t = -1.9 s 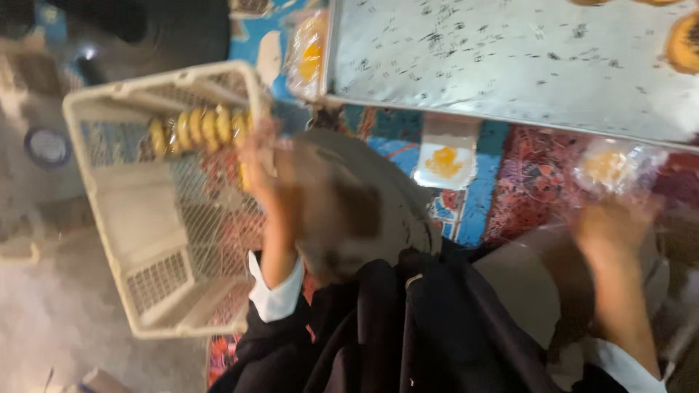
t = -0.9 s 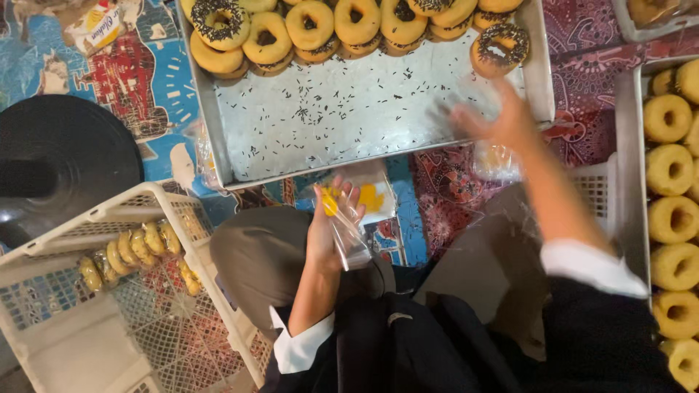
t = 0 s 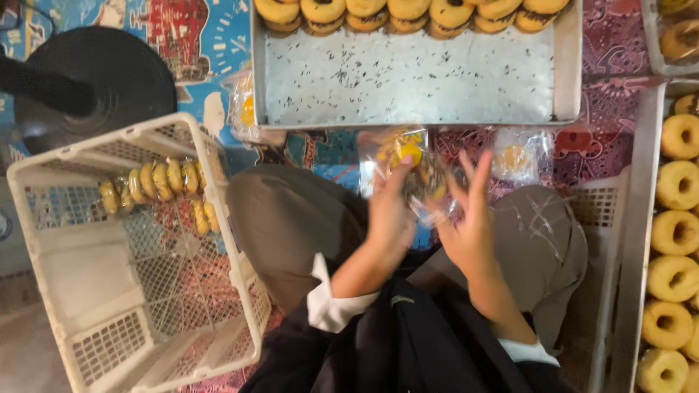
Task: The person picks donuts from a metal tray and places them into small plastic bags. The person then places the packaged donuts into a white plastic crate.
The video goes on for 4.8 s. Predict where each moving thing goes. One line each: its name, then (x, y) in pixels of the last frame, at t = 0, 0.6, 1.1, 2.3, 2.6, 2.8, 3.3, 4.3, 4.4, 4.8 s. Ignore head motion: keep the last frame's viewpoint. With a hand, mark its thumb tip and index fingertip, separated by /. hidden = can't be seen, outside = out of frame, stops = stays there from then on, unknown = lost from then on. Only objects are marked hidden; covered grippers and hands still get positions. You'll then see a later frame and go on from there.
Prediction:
chocolate sprinkle donut: (418, 178) (414, 227) (415, 258) (444, 144) stops
chocolate sprinkle donut: outside outside outside outside outside outside outside (404, 161) (417, 184) (415, 258)
small clear plastic bag with yellow logo: (406, 166) (411, 226) hidden (444, 144) stops
small clear plastic bag with yellow logo: hidden (384, 163) (384, 163) (384, 163) (388, 163) (386, 144) (389, 145) (406, 154) (416, 180) (414, 255)
left hand: (404, 161)/(399, 144) (407, 202)/(416, 196) (392, 275)/(409, 264) (372, 169)/(362, 134) (378, 170)/(367, 130) (371, 151)/(347, 132) (362, 133)/(382, 139) (404, 157)/(384, 133) (400, 170)/(385, 148) (404, 233)/(412, 227)
right hand: (426, 197)/(491, 144) (448, 206)/(440, 195) (421, 264)/(404, 239) (407, 145)/(411, 133) (374, 145)/(373, 123) (385, 159)/(386, 147) outside (436, 177)/(457, 146) (433, 177)/(435, 161) (452, 208)/(451, 204)

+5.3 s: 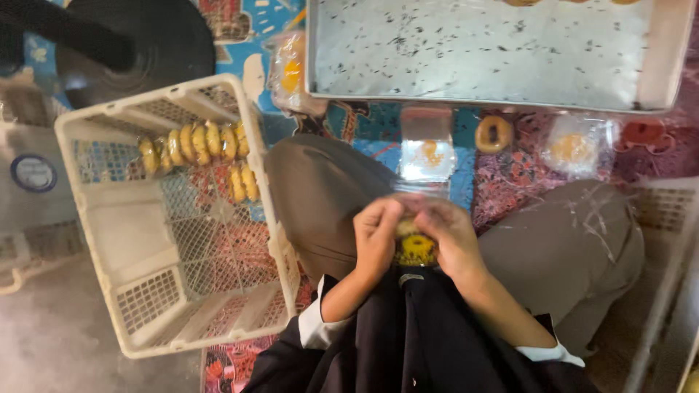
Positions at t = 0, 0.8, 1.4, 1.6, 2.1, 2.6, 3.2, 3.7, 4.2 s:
chocolate sprinkle donut: (413, 235) (495, 127) (518, 131) stops
chocolate sprinkle donut: outside outside outside outside outside (454, 156) (452, 202) (465, 253) (359, 159)
small clear plastic bag with yellow logo: (415, 235) (495, 127) (518, 131) stops
small clear plastic bag with yellow logo: (427, 148) (427, 148) (437, 142) (417, 133) (459, 99) (448, 128) (452, 197) (459, 260) (358, 157)
left hand: (394, 197)/(413, 192) (412, 165)/(403, 129) (425, 131)/(401, 100) (387, 122)/(414, 126) (412, 71)/(446, 67) (448, 125)/(447, 107) (439, 174)/(453, 175) (462, 260)/(470, 256) (338, 192)/(340, 191)
right hand: (427, 207)/(416, 200) (495, 131)/(514, 124) (440, 151)/(432, 144) (453, 163)/(446, 137) (644, 19)/(640, 13) (480, 161)/(471, 134) (479, 176)/(470, 162) (473, 258)/(452, 216) (391, 187)/(392, 182)

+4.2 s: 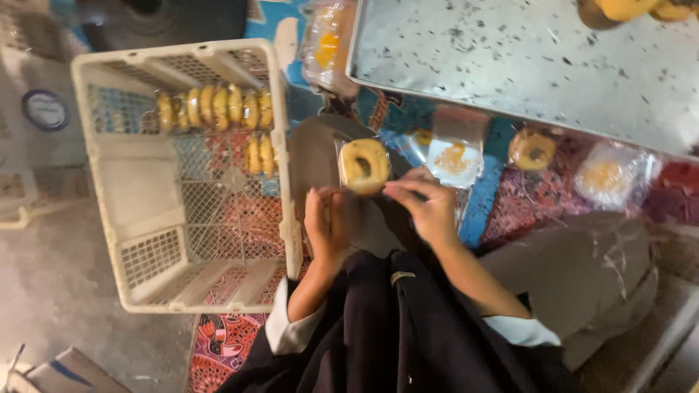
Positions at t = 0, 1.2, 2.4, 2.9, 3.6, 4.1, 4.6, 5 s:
chocolate sprinkle donut: hidden (225, 182) (233, 165) stops
chocolate sprinkle donut: (532, 150) (234, 190) (219, 168) stops
chocolate sprinkle donut: (364, 166) (246, 196) (206, 167) stops
chocolate sprinkle donut: (623, 7) (623, 7) (623, 7) (623, 7) outside (470, 194) (455, 170) (468, 225)
small clear plastic bag with yellow logo: (364, 166) (247, 197) hidden hidden hidden hidden hidden hidden
small clear plastic bag with yellow logo: (455, 153) (455, 153) (455, 153) (443, 154) (420, 135) (439, 141) (456, 164) (473, 227)
left hand: (340, 200)/(343, 198) (260, 213)/(199, 169) (434, 148)/(412, 122) (432, 157)/(428, 112) (379, 114)/(407, 107) (398, 105)/(427, 96) (459, 159)/(461, 144) (469, 197)/(466, 168)
right hand: (394, 196)/(396, 191) (520, 156)/(509, 155) (458, 159)/(480, 139) (424, 131)/(422, 124) outside (498, 188)/(471, 169) (477, 193)/(511, 149) (500, 181)/(496, 182)

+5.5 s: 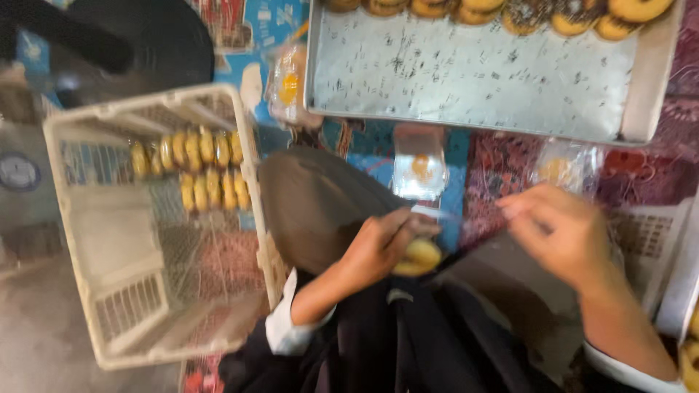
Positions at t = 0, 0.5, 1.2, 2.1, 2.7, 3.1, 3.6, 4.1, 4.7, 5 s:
chocolate sprinkle donut: (416, 258) (371, 238) (330, 220) (484, 153) stops
chocolate sprinkle donut: outside outside outside outside outside (414, 179) (409, 165) (435, 257) (415, 251) (340, 200)
small clear plastic bag with yellow logo: (418, 247) (371, 233) (329, 220) (484, 153) stops
small clear plastic bag with yellow logo: (419, 164) (419, 164) (419, 164) (418, 161) (344, 128) (388, 136) (407, 165) (431, 260) (411, 252) (338, 200)
left hand: (422, 219)/(436, 214) (428, 262)/(451, 252) (321, 233)/(315, 230) (409, 163)/(397, 128) (314, 123)/(342, 113) (349, 106)/(369, 91) (418, 169)/(413, 144) (430, 231)/(432, 230) (396, 215)/(406, 214) (325, 216)/(324, 215)
right hand: (502, 189)/(505, 179) (494, 219)/(480, 180) (352, 221)/(352, 217) (410, 151)/(406, 141) outside (438, 170)/(415, 161) (433, 199)/(455, 162) (465, 223)/(462, 212) (436, 218)/(417, 214) (370, 203)/(368, 203)

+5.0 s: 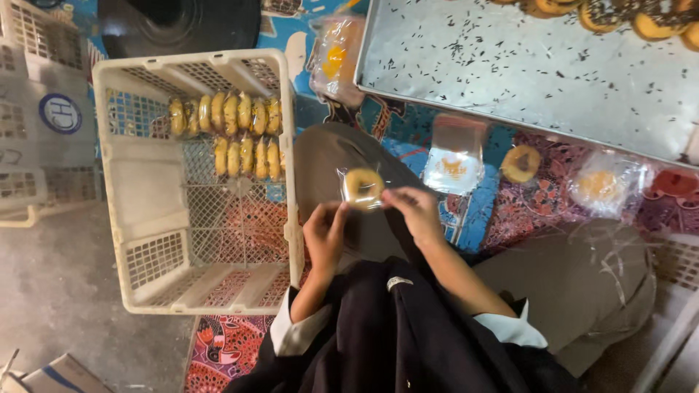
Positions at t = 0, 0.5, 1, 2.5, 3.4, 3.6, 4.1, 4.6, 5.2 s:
chocolate sprinkle donut: (521, 163) hidden hidden hidden hidden hidden hidden (461, 155) (305, 162)
chocolate sprinkle donut: (364, 189) (508, 142) (524, 147) (524, 147) (524, 147) (524, 147) (524, 147) (475, 158) (296, 163)
chocolate sprinkle donut: outside outside outside (441, 148) (446, 268) (417, 234) (470, 183) (476, 176) (294, 171)
small clear plastic bag with yellow logo: (364, 189) (509, 141) (524, 147) (524, 147) (524, 147) (524, 147) (524, 147) hidden hidden
small clear plastic bag with yellow logo: (454, 159) (454, 159) (451, 160) (448, 157) (445, 280) (411, 240) (481, 177) (466, 180) hidden
left hand: (347, 204)/(345, 202) (421, 163)/(417, 134) (440, 157)/(426, 118) (443, 154)/(433, 133) (442, 237)/(466, 238) (394, 211)/(402, 210) (453, 193)/(449, 178) (474, 185)/(437, 150) (192, 143)/(142, 144)
right hand: (393, 194)/(390, 194) (507, 142)/(520, 143) (434, 152)/(439, 148) (464, 185)/(484, 160) (441, 270)/(438, 250) (435, 207)/(423, 206) (481, 192)/(484, 183) (496, 189)/(499, 170) (491, 197)/(484, 182)

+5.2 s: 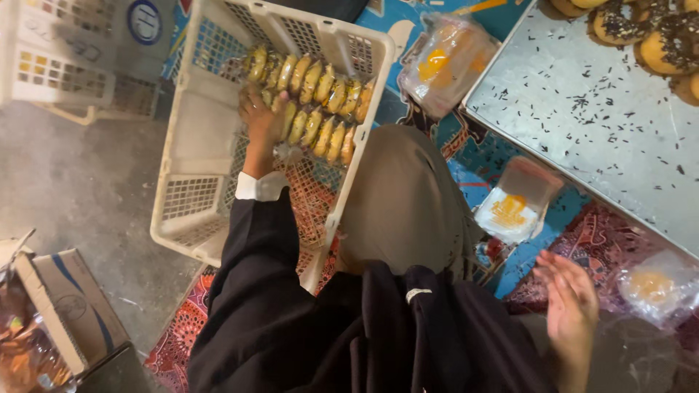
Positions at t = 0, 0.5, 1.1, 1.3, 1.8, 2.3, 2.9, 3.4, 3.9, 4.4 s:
chocolate sprinkle donut: (383, 160) (281, 121) stops
chocolate sprinkle donut: (373, 158) (271, 116) stops
chocolate sprinkle donut: (369, 164) (259, 112) stops
chocolate sprinkle donut: outside outside outside outside (555, 253) (574, 277) (578, 281) (523, 360) (496, 307) (471, 254)
small clear plastic bag with yellow logo: (516, 203) (516, 203) (512, 215) (446, 182) (538, 185) (557, 233) (564, 268) (517, 346) (489, 296) (465, 252)
left hand: (286, 97)/(242, 78) (518, 207)/(527, 178) (504, 189)/(506, 184) (457, 153)/(475, 156) (541, 150)/(567, 154) (584, 234)/(587, 196) (575, 295)/(586, 263) (535, 355)/(544, 356) (492, 269)/(501, 272) (455, 269)/(455, 246)
right hand: (562, 280)/(559, 261) (558, 215)/(569, 196) (516, 252)/(523, 222) (663, 134)/(686, 123) (595, 251)/(574, 227) (592, 286)/(578, 245) (596, 296)/(607, 285) (643, 342)/(677, 327) (527, 287)/(512, 279) (486, 264)/(498, 250)

